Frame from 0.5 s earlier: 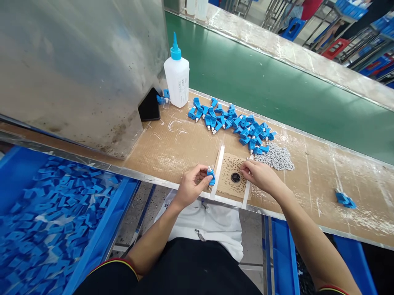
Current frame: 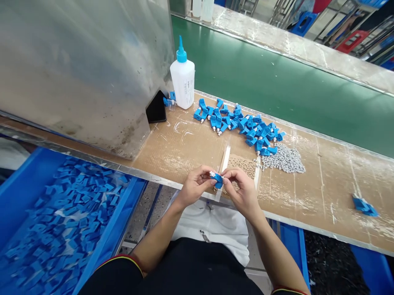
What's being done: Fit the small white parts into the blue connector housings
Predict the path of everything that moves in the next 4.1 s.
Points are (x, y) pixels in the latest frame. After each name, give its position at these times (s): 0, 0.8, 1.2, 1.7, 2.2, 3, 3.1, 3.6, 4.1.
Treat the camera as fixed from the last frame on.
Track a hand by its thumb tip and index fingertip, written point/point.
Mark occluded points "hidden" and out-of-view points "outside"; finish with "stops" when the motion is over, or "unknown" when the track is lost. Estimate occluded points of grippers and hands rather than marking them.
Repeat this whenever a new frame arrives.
blue connector housing: (217, 180) (216, 183) (225, 180) (313, 184) hidden hidden hidden hidden hidden
blue connector housing: hidden hidden hidden hidden (220, 134) (226, 174) stops
left hand: (217, 181)/(215, 176) (219, 182)/(219, 182) (230, 181)/(228, 171) (235, 141)/(234, 137) (219, 137)/(223, 135) (229, 174)/(225, 172) (226, 174)/(224, 171) stops
right hand: (224, 178)/(223, 182) (222, 182)/(221, 185) (228, 184)/(225, 181) (309, 184)/(307, 184) (297, 184)/(293, 183) (264, 170)/(259, 176) (263, 170)/(260, 175) (267, 170)/(262, 174) (266, 174)/(267, 178)

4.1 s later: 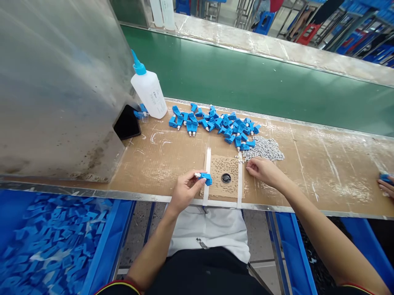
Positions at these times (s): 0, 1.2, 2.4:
blue connector housing: (206, 178) (205, 178) (204, 186)
right hand: (249, 168)/(250, 171) (231, 175)/(233, 179) (210, 184)/(210, 188)

